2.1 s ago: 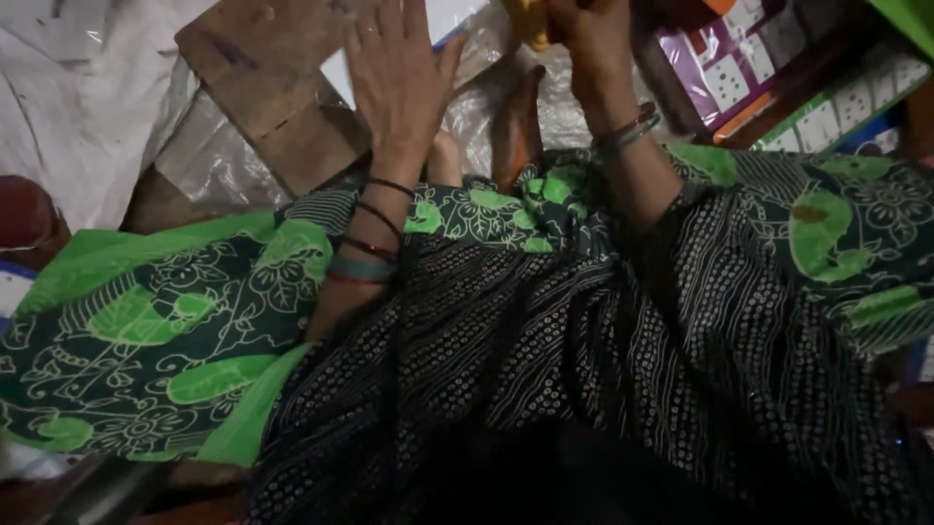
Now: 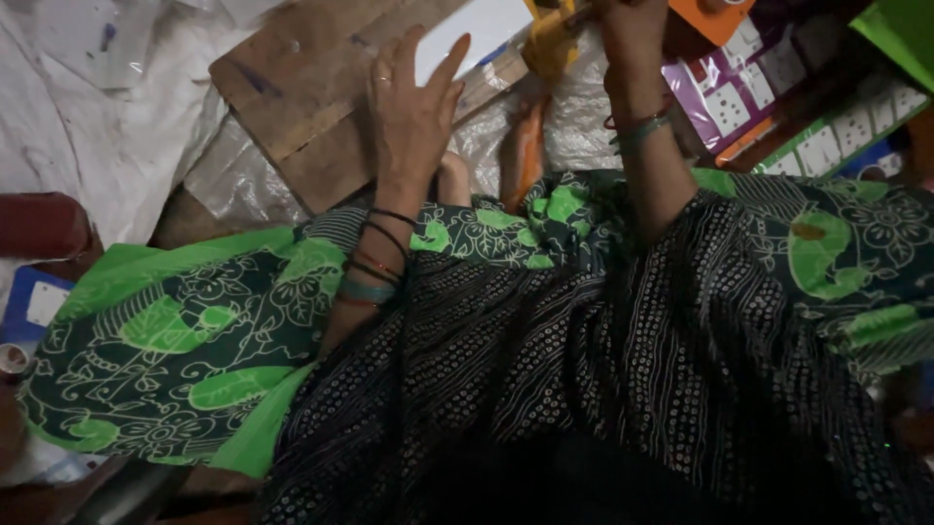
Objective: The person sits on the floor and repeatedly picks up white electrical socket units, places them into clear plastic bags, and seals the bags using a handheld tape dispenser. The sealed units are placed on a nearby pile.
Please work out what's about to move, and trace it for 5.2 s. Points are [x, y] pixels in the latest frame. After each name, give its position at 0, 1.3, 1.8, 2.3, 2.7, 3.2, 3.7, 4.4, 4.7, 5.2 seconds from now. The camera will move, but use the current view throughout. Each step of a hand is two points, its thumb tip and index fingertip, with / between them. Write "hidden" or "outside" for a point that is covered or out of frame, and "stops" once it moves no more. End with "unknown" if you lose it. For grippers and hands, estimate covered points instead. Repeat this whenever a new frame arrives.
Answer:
white socket unit in clear plastic bag: [470, 39] [449, 49] [463, 52] [447, 35] [413, 79] [387, 54] [402, 62] [384, 62] stops
left hand: [460, 91]/[462, 36] [451, 69]/[451, 25] [448, 73]/[446, 19] [430, 83]/[392, 58] [433, 91]/[419, 9] [367, 10]/outside [364, 19]/outside [299, 3]/outside [328, 34]/[332, 12] [342, 51]/[340, 42]
right hand: outside [474, 54]/[492, 34] [465, 55]/[498, 47] outside unknown

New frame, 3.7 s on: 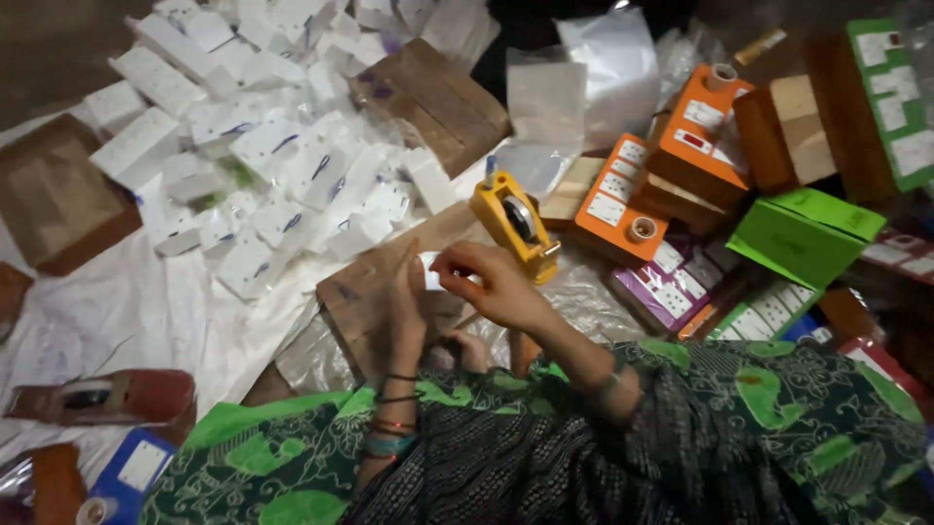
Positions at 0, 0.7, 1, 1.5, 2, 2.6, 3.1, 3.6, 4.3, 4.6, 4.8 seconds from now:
left hand: [419, 262]/[418, 243] [382, 256]/[374, 236] [395, 270]/[399, 259] [401, 279]/[400, 274] [401, 277]/[398, 275] [370, 258]/[355, 255] [399, 264]/[397, 271] [404, 275]/[405, 263] [409, 270]/[403, 267] [428, 282]/[413, 261] [455, 287]/[437, 257]
right hand: [444, 282]/[440, 271] [422, 265]/[406, 246] [425, 262]/[409, 247] [424, 263]/[411, 249] [423, 261]/[413, 248] [423, 262]/[411, 248] [405, 273]/[396, 255] [406, 263]/[402, 255] [412, 256]/[405, 250] [412, 235]/[414, 233] [434, 231]/[430, 228]

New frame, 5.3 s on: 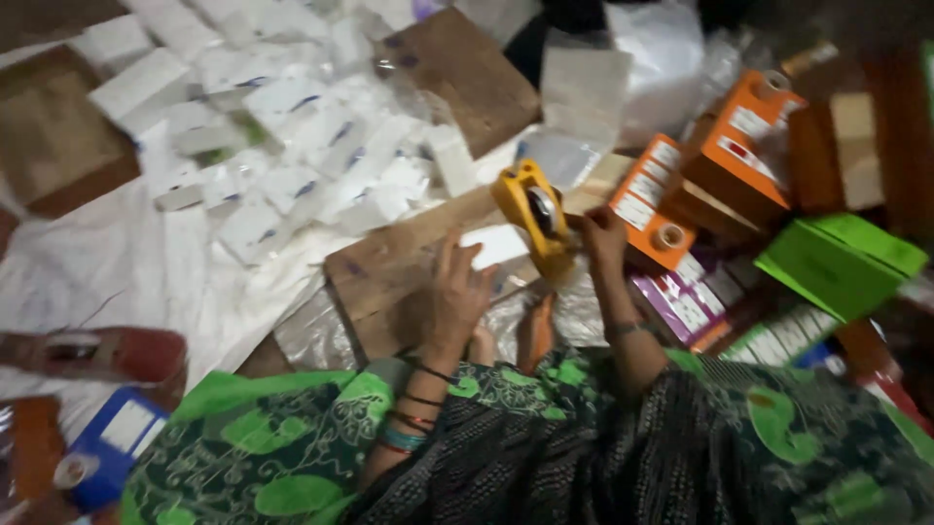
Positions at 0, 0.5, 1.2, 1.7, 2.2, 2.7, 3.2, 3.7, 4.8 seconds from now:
white socket unit in clear plastic bag: [493, 252] [510, 258] [514, 261] [481, 265] [485, 274] [503, 269] [458, 291] [453, 287] [463, 289]
left hand: [494, 267]/[481, 246] [513, 272]/[504, 254] [508, 273]/[503, 254] [474, 266]/[456, 229] [497, 287]/[475, 248] [497, 293]/[475, 252] [499, 292]/[464, 236] [485, 289]/[471, 229] [492, 291]/[485, 246]
right hand: [582, 211]/[582, 210] [557, 223]/[555, 219] [557, 276]/[556, 273] [537, 237]/[537, 235] [502, 229]/[500, 228] [562, 221]/[564, 217] [522, 251]/[520, 249] [488, 246]/[500, 241] [504, 282]/[520, 269]

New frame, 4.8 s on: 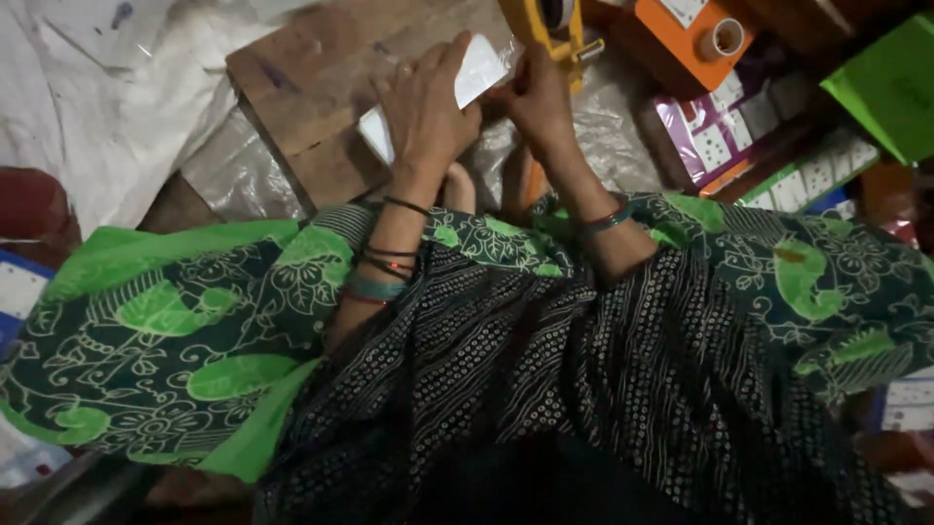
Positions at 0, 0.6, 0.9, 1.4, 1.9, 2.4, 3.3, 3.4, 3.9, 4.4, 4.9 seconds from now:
white socket unit in clear plastic bag: [435, 99] [485, 54] [459, 62] [451, 68] [456, 63] [433, 68] [447, 74] [445, 75] [455, 64] [455, 55] [455, 56]
left hand: [472, 102]/[465, 32] [476, 67]/outside [460, 36]/outside [418, 21]/[411, 9] [422, 30]/[413, 23] [402, 16]/[397, 4] [426, 27]/[417, 11] [425, 27]/[417, 15] [452, 79]/[430, 30] [460, 77]/[427, 34] [459, 73]/[426, 24]
right hand: [487, 91]/[509, 72] [486, 99]/[497, 23] [455, 92]/[500, 17] [456, 98]/[483, 45] [457, 94]/[483, 12] [420, 29]/[408, 3] [431, 17]/[430, 4] [431, 11]/[429, 0] outside outside outside

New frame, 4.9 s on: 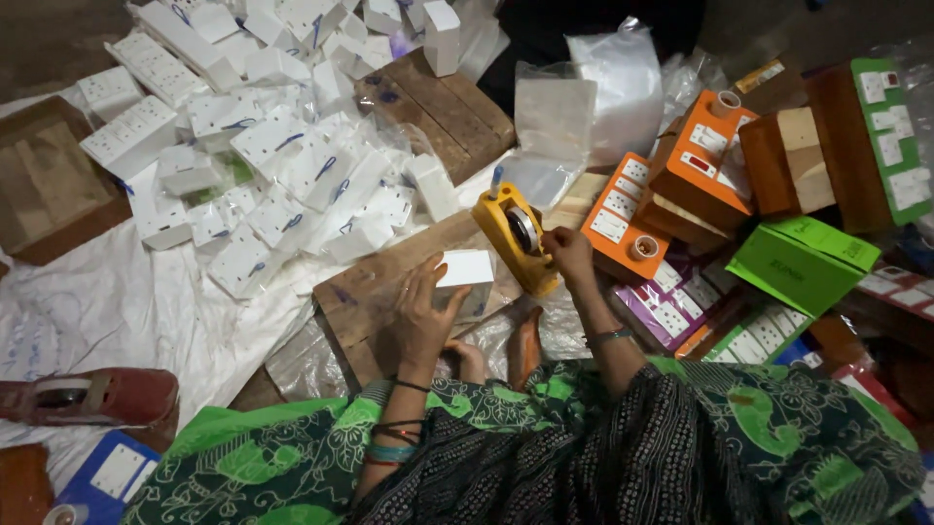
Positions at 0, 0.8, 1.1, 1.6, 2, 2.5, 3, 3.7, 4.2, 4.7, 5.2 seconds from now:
white socket unit in clear plastic bag: [464, 280] [465, 285] [466, 287] [464, 286] [475, 283] [468, 285] [465, 302] [506, 282] stops
left hand: [467, 290]/[443, 264] [445, 282]/[445, 270] [451, 284]/[427, 256] [456, 281]/[440, 242] [464, 280]/[442, 243] [455, 272]/[419, 235] [459, 277]/[448, 266] [501, 276]/[498, 253] [483, 260]/[486, 250] stops
right hand: [543, 236]/[540, 235] [536, 237]/[534, 239] [470, 256]/[465, 254] [452, 273]/[457, 252] [462, 272]/[474, 245] [532, 230]/[537, 227] [470, 313]/[491, 266] [575, 226]/[569, 221] unknown

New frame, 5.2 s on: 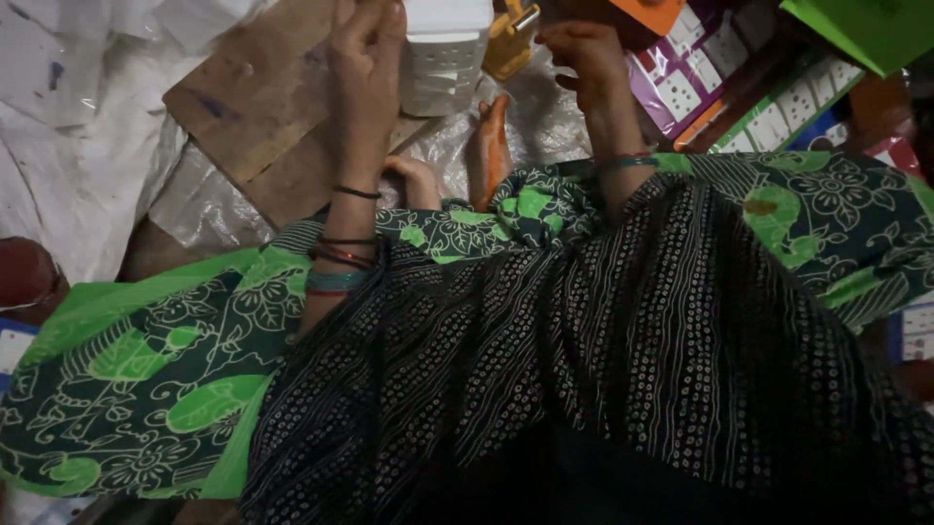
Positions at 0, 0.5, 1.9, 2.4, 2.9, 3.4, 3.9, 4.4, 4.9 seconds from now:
white socket unit in clear plastic bag: [444, 47] [445, 44] [451, 43] [422, 43] outside [400, 29] [376, 39] [376, 39] [386, 40]
left hand: [396, 10]/outside [400, 17]/outside [418, 34]/[437, 4] [371, 23]/outside [457, 77]/[422, 1] [386, 68]/outside [619, 496]/[658, 447] [572, 393]/[574, 378] [424, 74]/[418, 18]
right hand: [538, 22]/[535, 25] [497, 62]/[497, 64] [477, 19]/[509, 22] [438, 89]/[437, 12] [464, 39]/[452, 48] [485, 22]/[477, 28] outside [455, 112]/[456, 103] [446, 143]/[445, 131]

